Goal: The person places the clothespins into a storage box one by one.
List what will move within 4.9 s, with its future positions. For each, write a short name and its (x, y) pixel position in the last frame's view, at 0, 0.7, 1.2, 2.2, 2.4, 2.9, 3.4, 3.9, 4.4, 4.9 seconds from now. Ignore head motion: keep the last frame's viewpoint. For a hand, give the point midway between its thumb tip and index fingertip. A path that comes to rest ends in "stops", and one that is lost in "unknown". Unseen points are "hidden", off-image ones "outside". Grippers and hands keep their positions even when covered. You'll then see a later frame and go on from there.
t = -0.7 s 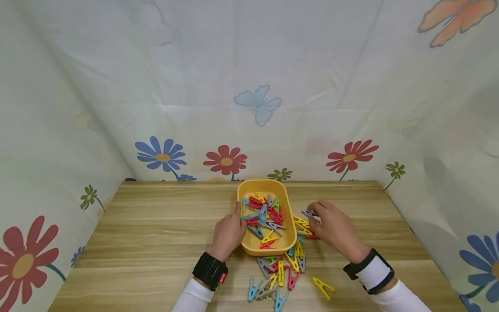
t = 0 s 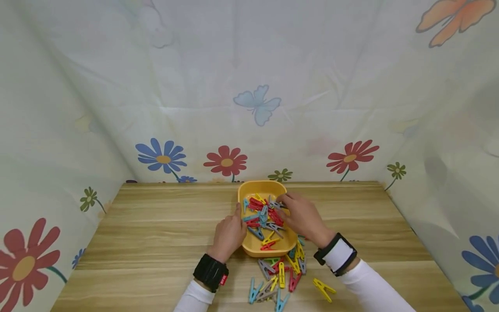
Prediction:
yellow clothespin: (324, 289) (324, 289) (324, 289) (320, 288) (320, 288) (321, 269) (299, 217) (273, 205) hidden hidden
right hand: (279, 206) (299, 222) (311, 246) (307, 269) (309, 272) (313, 255) (294, 214) (276, 210) (274, 209) (283, 205)

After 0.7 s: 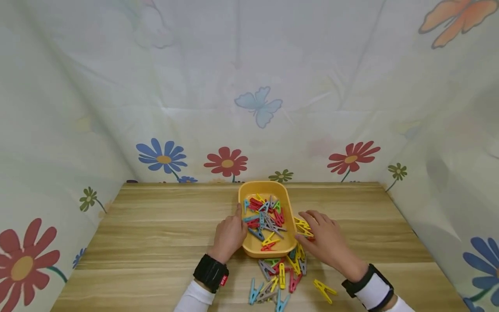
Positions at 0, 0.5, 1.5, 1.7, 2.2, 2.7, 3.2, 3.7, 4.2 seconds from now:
yellow clothespin: (324, 289) (324, 289) (320, 290) (319, 289) (321, 270) (299, 218) (273, 206) hidden hidden
right hand: (300, 223) (311, 247) (307, 270) (309, 273) (313, 257) (295, 215) (276, 211) (274, 210) (283, 206)

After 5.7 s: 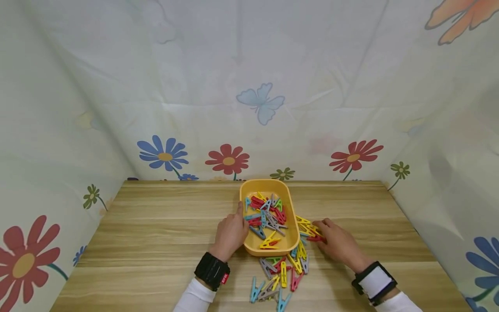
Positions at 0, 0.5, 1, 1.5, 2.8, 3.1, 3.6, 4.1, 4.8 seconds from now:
red clothespin: (317, 237) (316, 236) (313, 214) (291, 190) (254, 192) stops
yellow clothespin: (313, 228) (313, 228) (313, 228) (313, 228) (313, 228) (316, 228) (320, 229) (318, 231) (314, 215)
right hand: (316, 230) (317, 229) (315, 212) (293, 191) (293, 199) (307, 211) (315, 227) (317, 229) (313, 216)

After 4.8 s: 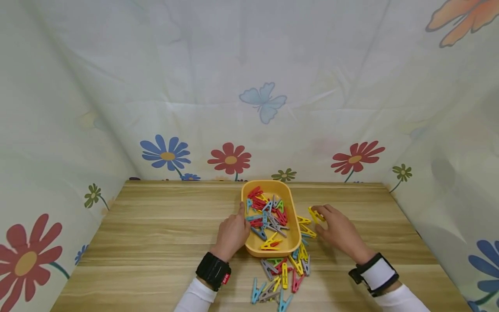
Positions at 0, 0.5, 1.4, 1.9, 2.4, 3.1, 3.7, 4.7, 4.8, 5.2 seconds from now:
yellow clothespin: (316, 215) (291, 219) (253, 240) stops
gray clothespin: (269, 296) (269, 296) (269, 296) hidden hidden hidden hidden (278, 214) (279, 218) (282, 223)
blue clothespin: (257, 292) (257, 292) (257, 292) (257, 292) (257, 292) (256, 286) (259, 275) stops
right hand: (314, 216) (293, 221) (267, 244) (265, 273) (262, 290) (266, 289) (269, 283) (277, 213) (277, 205) (274, 207)

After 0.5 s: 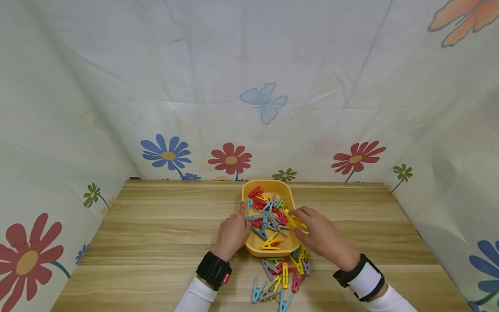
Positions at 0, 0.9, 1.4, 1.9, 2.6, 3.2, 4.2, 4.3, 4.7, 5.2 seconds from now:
yellow clothespin: (292, 219) (254, 239) stops
gray clothespin: (269, 296) (269, 296) hidden hidden hidden hidden (279, 214) (280, 218) (283, 223) (283, 223)
blue clothespin: (257, 291) (257, 291) (257, 291) (257, 291) (256, 286) (259, 275) stops
right hand: (293, 221) (268, 244) (266, 273) (263, 290) (266, 289) (269, 283) (278, 213) (278, 205) (275, 207) (260, 251)

